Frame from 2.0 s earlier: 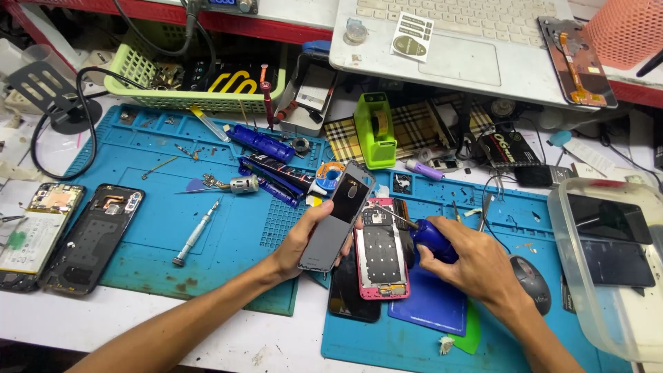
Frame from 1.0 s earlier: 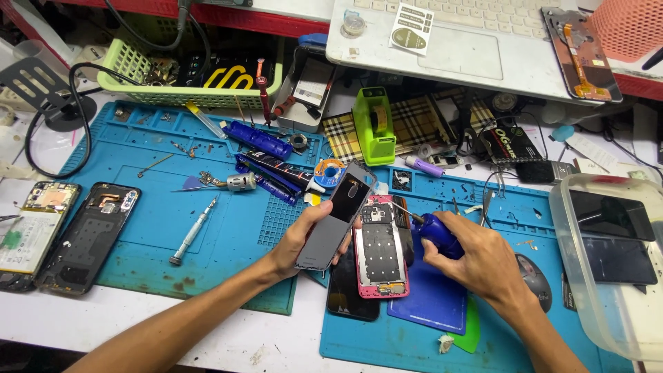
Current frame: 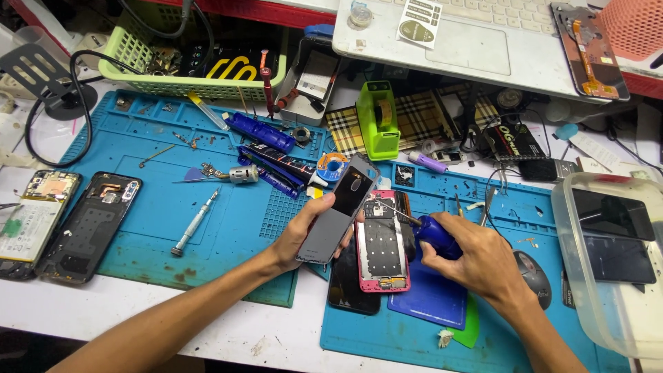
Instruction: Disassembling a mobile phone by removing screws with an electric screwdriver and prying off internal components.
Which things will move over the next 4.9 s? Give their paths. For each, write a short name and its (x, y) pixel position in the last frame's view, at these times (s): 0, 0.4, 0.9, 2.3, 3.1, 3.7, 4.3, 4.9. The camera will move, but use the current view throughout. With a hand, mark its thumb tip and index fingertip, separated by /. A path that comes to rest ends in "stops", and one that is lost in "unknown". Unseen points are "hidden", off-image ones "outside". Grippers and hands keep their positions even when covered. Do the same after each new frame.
gray phone back cover: (338, 210) (339, 208) (342, 204) (348, 199) (350, 201) (350, 201) stops

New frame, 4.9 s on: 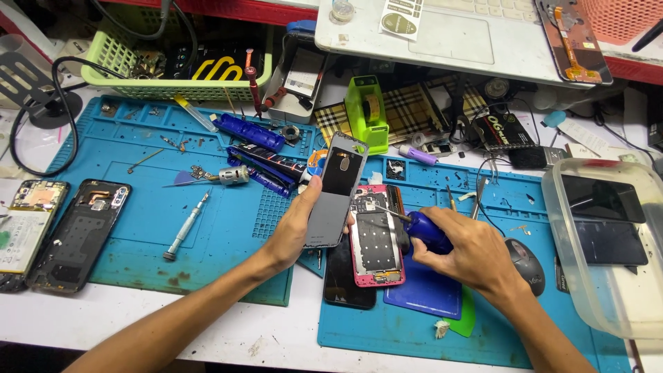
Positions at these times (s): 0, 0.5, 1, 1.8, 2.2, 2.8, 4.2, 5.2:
gray phone back cover: (336, 192) (335, 192) (335, 192) (341, 215) (343, 214) (343, 211) (336, 192) (334, 188)
blue electric screwdriver: (429, 232) (428, 235) (428, 237) (428, 246) (426, 248) (426, 246) (429, 230) (430, 234)
left hand: (312, 182)/(359, 205) (308, 181)/(357, 203) (307, 179)/(356, 202) (339, 201)/(351, 226) (342, 198)/(353, 224) (340, 206)/(353, 224) (351, 209)/(361, 196) (348, 202)/(361, 186)
right hand: (413, 240)/(419, 215) (413, 243)/(418, 218) (410, 247)/(414, 222) (416, 258)/(417, 231) (413, 260)/(415, 232) (416, 257)/(416, 231) (416, 240)/(423, 215) (415, 246)/(423, 217)

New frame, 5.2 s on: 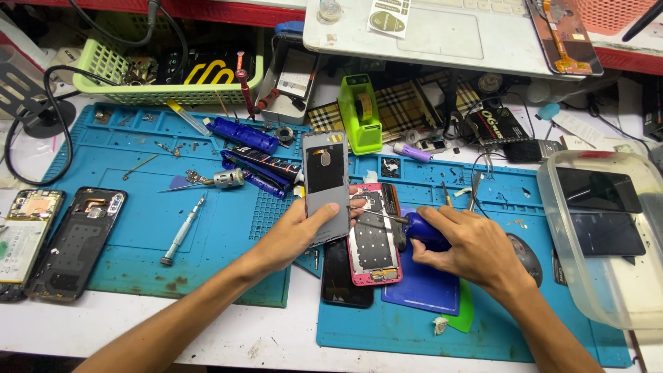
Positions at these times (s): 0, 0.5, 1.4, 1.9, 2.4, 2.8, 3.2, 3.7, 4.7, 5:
gray phone back cover: (327, 189) (324, 187) (322, 185) (320, 184) (324, 185) (321, 183) (320, 182) (318, 182) (308, 174) (337, 197)
left hand: (341, 202)/(355, 186) (338, 201)/(352, 181) (336, 201)/(352, 180) (335, 200)/(351, 178) (337, 201)/(352, 179) (335, 200)/(351, 177) (333, 200)/(348, 177) (332, 200)/(347, 176) (324, 191)/(340, 168) (349, 218)/(346, 173)

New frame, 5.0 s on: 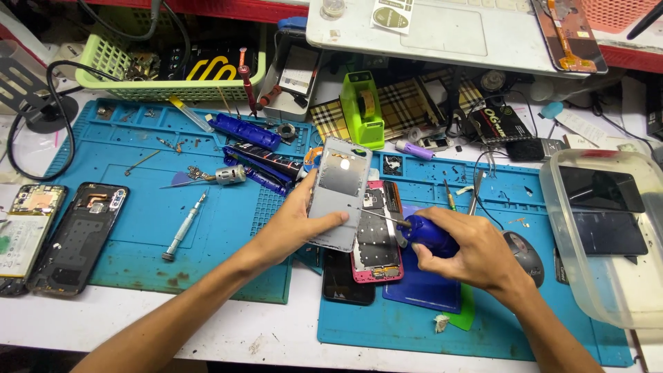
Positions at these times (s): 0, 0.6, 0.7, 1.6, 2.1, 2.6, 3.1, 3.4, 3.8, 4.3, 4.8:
gray phone back cover: (339, 194) (377, 237) (382, 239) (385, 248) (403, 225) (490, 159) (462, 168) (429, 194) (355, 180) (327, 158) (330, 162)
blue electric screwdriver: (430, 235) (424, 259) (424, 257) (430, 260) (443, 237) (499, 199) (477, 206) (463, 227) (446, 233) (427, 225) (423, 226)
left hand: (351, 214)/(348, 170) (364, 237)/(366, 182) (351, 217)/(355, 182) (342, 210)/(347, 209) (288, 144)/(293, 142) (388, 169)/(388, 165) (383, 169)/(378, 169) (406, 179)/(417, 175) (352, 197)/(352, 158) (329, 187)/(331, 151) (331, 193)/(348, 182)
right hand: (413, 245)/(411, 219) (419, 257)/(392, 246) (420, 256)/(393, 247) (423, 262)/(397, 254) (437, 230)/(409, 227) (492, 179)/(477, 169) (468, 199)/(457, 187) (457, 219)/(435, 212) (438, 238)/(418, 222) (412, 239)/(416, 204) (411, 241)/(417, 206)

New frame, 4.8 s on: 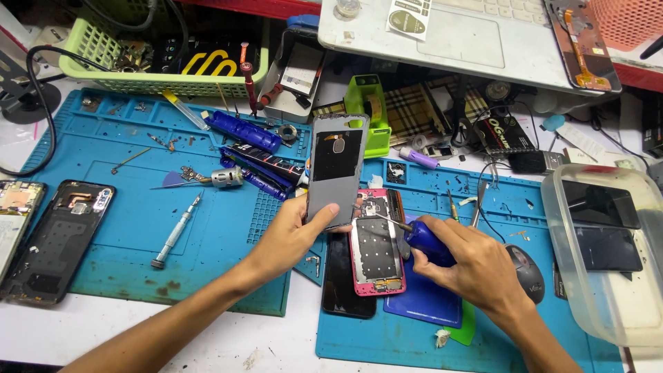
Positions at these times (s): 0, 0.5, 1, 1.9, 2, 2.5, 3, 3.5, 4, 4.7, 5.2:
gray phone back cover: (337, 173) (329, 171) (335, 174) (324, 168) (321, 167) (311, 164) (303, 174) stops
blue electric screwdriver: (429, 241) (427, 246) (429, 244) (429, 249) (428, 249) (437, 242) (435, 240) (433, 243) (428, 248) (435, 241) (419, 256)
left hand: (338, 206)/(354, 194) (339, 199)/(354, 202) (345, 201)/(361, 206) (332, 197)/(345, 193) (331, 195)/(344, 189) (323, 192)/(332, 185) (343, 205)/(340, 184) (338, 204)/(337, 183) (334, 205)/(339, 203) (334, 205)/(337, 202) (332, 204)/(337, 197)
right hand: (415, 256)/(423, 220) (412, 256)/(417, 229) (415, 254)/(420, 228) (413, 258)/(418, 231) (412, 259)/(415, 231) (417, 248)/(425, 222) (418, 248)/(429, 221) (416, 252)/(423, 226) (413, 261)/(421, 225) (418, 253)/(431, 221) (403, 269)/(410, 233)

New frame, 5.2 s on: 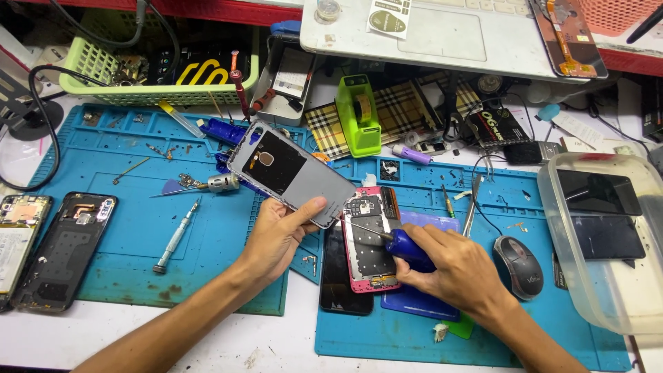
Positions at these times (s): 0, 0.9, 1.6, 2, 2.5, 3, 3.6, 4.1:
gray phone back cover: (291, 175) (290, 165) (298, 175) (297, 175) (298, 177) (303, 179) (308, 184) (313, 185)
left hand: (322, 202)/(327, 195) (304, 191)/(318, 187) (320, 199)/(327, 205) (320, 198)/(326, 208) (320, 200)/(323, 215) (318, 198)/(331, 209) (323, 202)/(334, 217) (322, 201)/(342, 209)

